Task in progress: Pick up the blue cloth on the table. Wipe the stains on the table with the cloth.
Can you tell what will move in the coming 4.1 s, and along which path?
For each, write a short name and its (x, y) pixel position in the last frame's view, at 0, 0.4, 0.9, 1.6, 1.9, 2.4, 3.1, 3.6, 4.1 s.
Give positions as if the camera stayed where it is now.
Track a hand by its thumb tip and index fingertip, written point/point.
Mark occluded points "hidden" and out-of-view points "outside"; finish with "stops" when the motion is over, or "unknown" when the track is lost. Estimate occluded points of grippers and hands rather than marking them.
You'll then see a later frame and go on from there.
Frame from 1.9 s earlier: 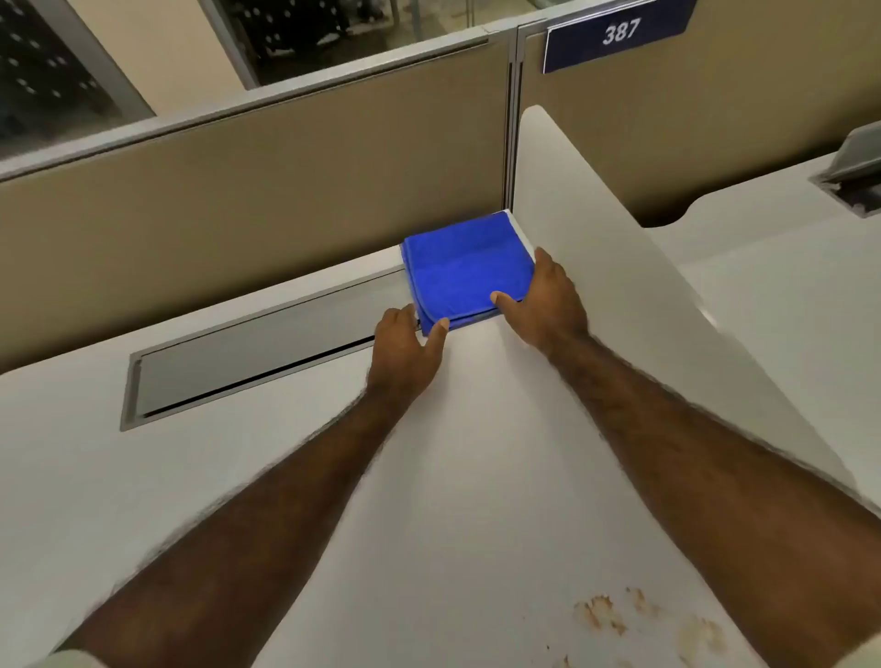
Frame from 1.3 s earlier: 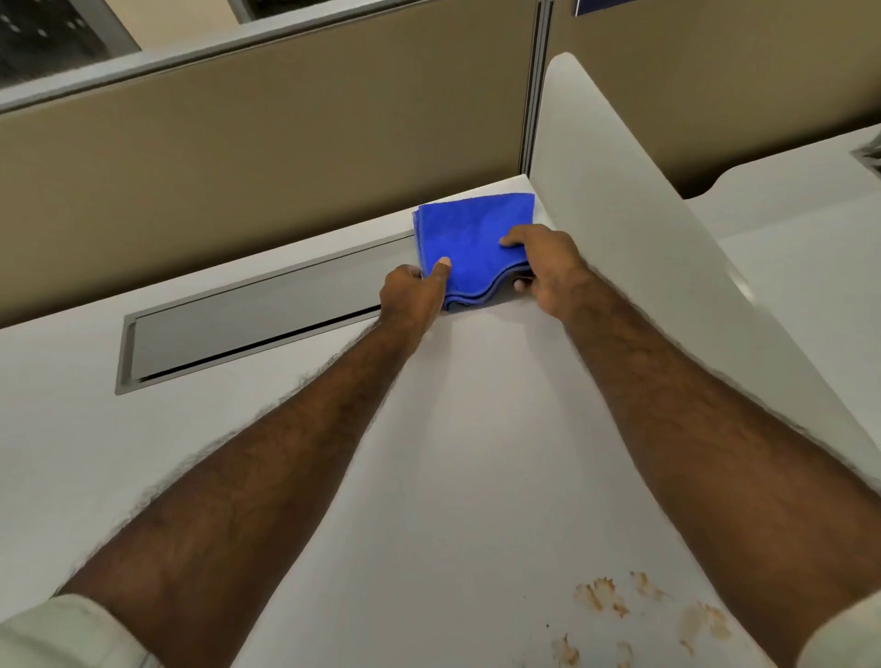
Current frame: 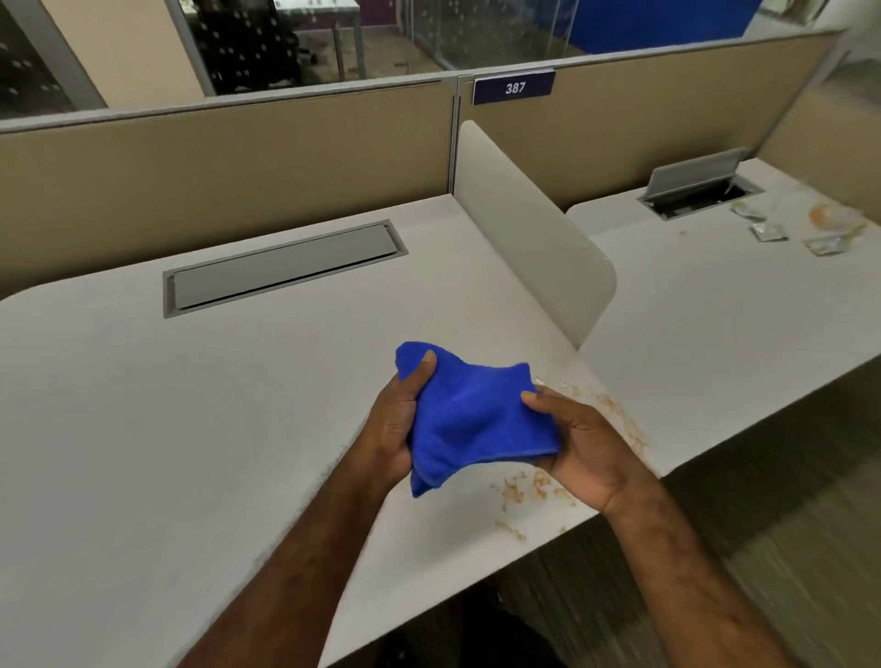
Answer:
blue cloth: (474, 416) (508, 459) (510, 512) (486, 473) (510, 386) (459, 475) (490, 474) (515, 353) (537, 429)
left hand: (438, 356)/(453, 368) (505, 386)/(516, 392) (453, 488)/(446, 487) (366, 478)/(345, 447) (364, 478)/(347, 446) (362, 481)/(345, 446) (369, 478)/(347, 447) (434, 417)/(397, 407) (430, 418)/(395, 392)
right hand: (520, 396)/(498, 386) (533, 408)/(485, 417) (514, 459)/(509, 451) (447, 480)/(465, 429) (469, 383)/(479, 352) (418, 488)/(408, 444) (458, 498)/(447, 452) (493, 347)/(491, 319) (514, 451)/(497, 411)

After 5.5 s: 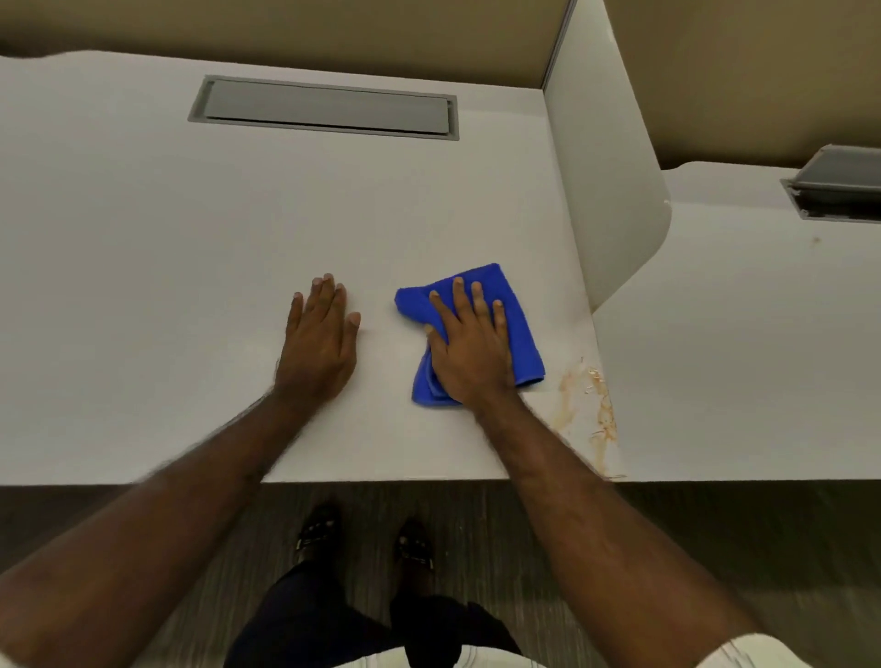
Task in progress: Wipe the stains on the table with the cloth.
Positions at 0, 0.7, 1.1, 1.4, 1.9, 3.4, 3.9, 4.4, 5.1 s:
blue cloth: (472, 333) (535, 308) (451, 428) (525, 368) (526, 430) (565, 344) (545, 361) (528, 392) (570, 375)
left hand: (349, 319)/(333, 290) (328, 346)/(306, 318) (360, 351)/(351, 323) (414, 365)/(407, 331) (422, 372)/(415, 335) (431, 365)/(418, 329) stops
right hand: (433, 329)/(440, 292) (504, 310)/(507, 278) (418, 439)/(424, 388) (500, 364)/(505, 320) (505, 431)/(492, 384) (541, 346)/(548, 310) (515, 354)/(512, 312) (505, 411)/(484, 365) (560, 403)/(540, 361)

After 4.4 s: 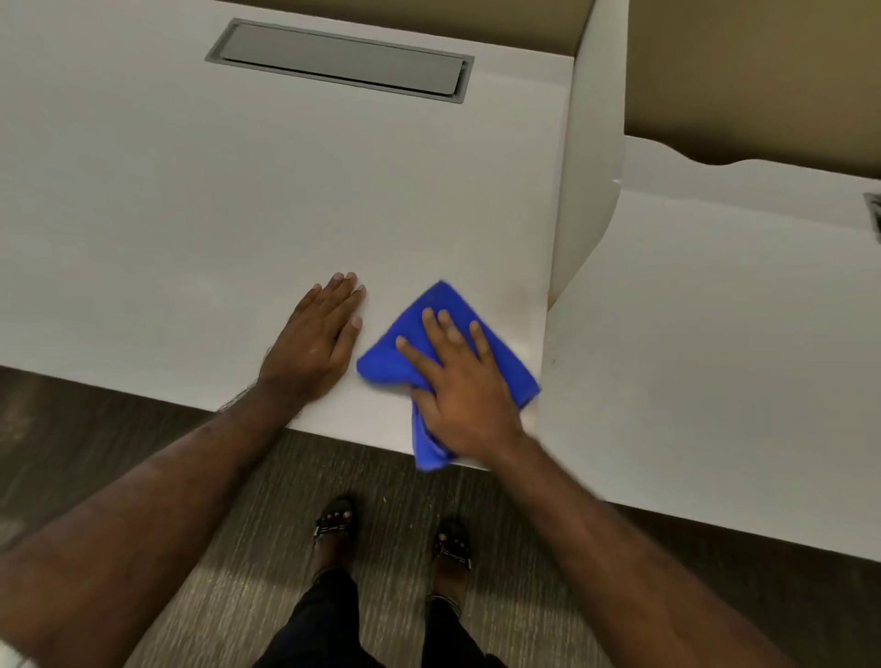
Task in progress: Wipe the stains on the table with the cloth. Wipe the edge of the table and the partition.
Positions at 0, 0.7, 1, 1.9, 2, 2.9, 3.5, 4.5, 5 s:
blue cloth: (446, 369) (497, 362) (484, 413) (429, 398) (429, 355) (455, 412) (473, 495) (645, 517) (513, 445)
left hand: (351, 322)/(355, 287) (352, 326)/(348, 290) (333, 339)/(322, 301) (316, 334)/(307, 297) (318, 334)/(309, 298) (334, 338)/(323, 315) (464, 431)/(453, 436) (666, 552)/(655, 527) (477, 354)/(456, 308)
right hand: (414, 384)/(406, 334) (479, 388)/(469, 341) (462, 426)/(456, 376) (388, 408)/(386, 351) (393, 365)/(389, 315) (418, 428)/(412, 375) (436, 520)/(439, 453) (658, 499)/(611, 478) (530, 428)/(510, 413)

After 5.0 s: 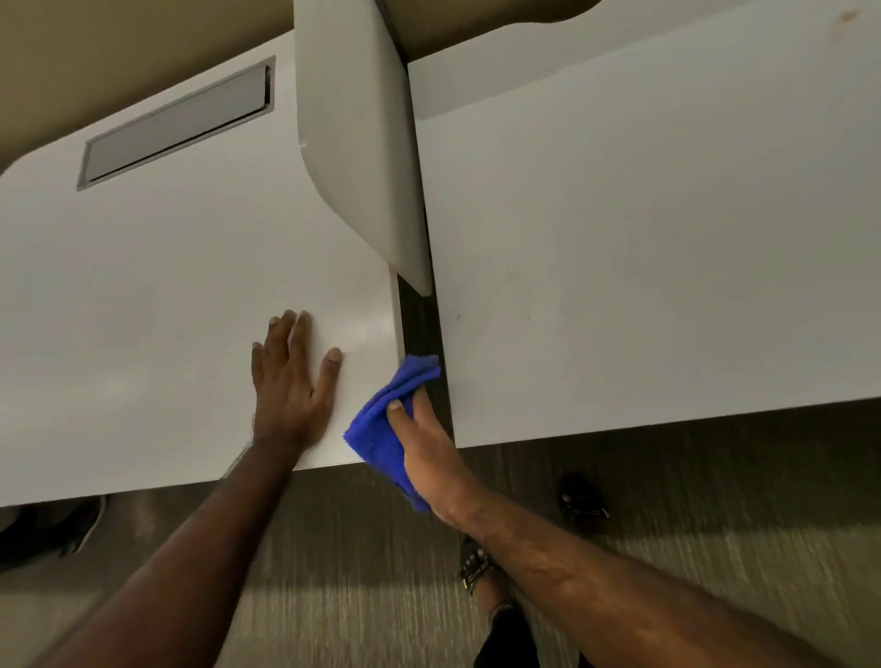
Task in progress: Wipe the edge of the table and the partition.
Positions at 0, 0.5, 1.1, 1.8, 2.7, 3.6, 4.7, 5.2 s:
blue cloth: (391, 427) (381, 312) (386, 342) (386, 348) (369, 301) (381, 418) (403, 484) (281, 491)
left hand: (328, 354)/(302, 317) (320, 351)/(299, 318) (318, 352)/(298, 317) (321, 353)/(299, 319) (308, 353)/(300, 318) (309, 358)/(286, 321) (286, 359)/(308, 339) (263, 391)/(282, 347)
right hand: (394, 406)/(389, 394) (379, 310)/(386, 309) (365, 342)/(394, 311) (364, 369)/(388, 321) (338, 329)/(334, 288) (389, 429)/(399, 395) (415, 479)/(403, 448) (233, 491)/(280, 478)

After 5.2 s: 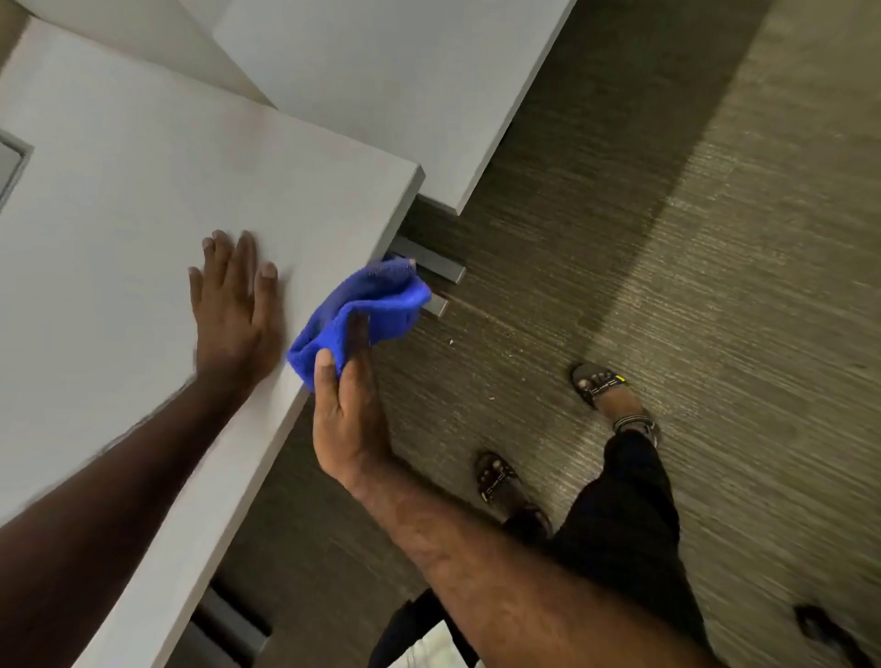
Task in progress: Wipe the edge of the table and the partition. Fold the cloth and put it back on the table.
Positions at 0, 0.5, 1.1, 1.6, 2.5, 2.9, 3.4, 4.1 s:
blue cloth: (361, 314) (418, 143) (365, 247) (399, 186) (338, 236) (374, 234) (361, 208) (321, 215)
left hand: (259, 269)/(239, 243) (264, 268)/(238, 236) (253, 274)/(236, 242) (251, 268)/(233, 235) (329, 273)/(315, 268) (331, 236)/(328, 227) (335, 287)/(328, 269) (198, 312)/(173, 302)
right hand: (321, 353)/(349, 312) (376, 154)/(408, 137) (310, 279)/(332, 228) (370, 178)/(389, 150) (340, 239)/(340, 172) (362, 194)/(363, 122) (374, 155)/(359, 146) (287, 258)/(268, 191)

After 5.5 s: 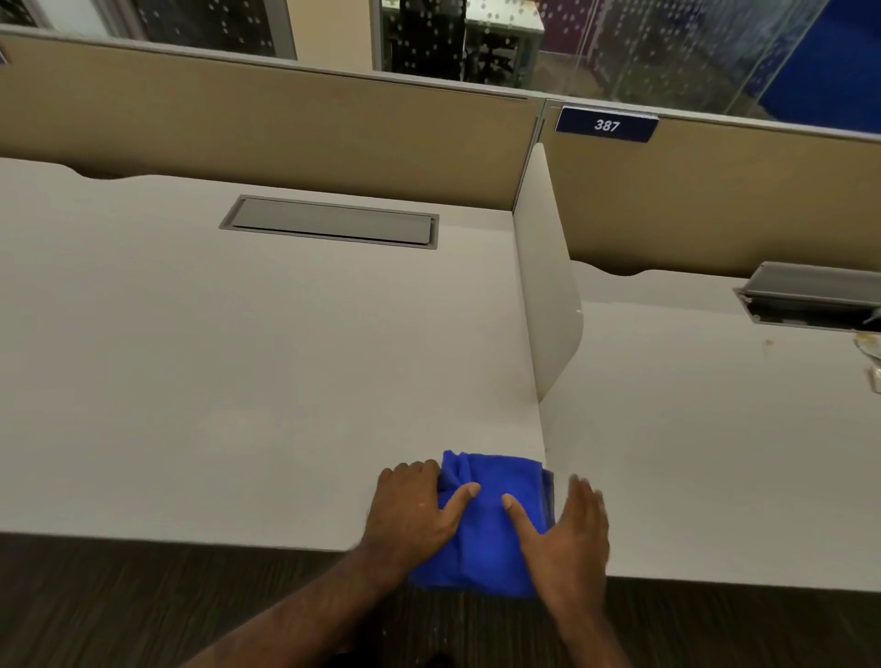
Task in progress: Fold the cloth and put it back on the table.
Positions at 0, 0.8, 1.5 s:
blue cloth: (485, 521) (439, 425) (453, 233)
left hand: (467, 484)/(440, 494) (392, 363)/(405, 373) (434, 223)/(433, 211)
right hand: (506, 501)/(560, 485) (486, 386)/(490, 388) (478, 233)/(499, 216)

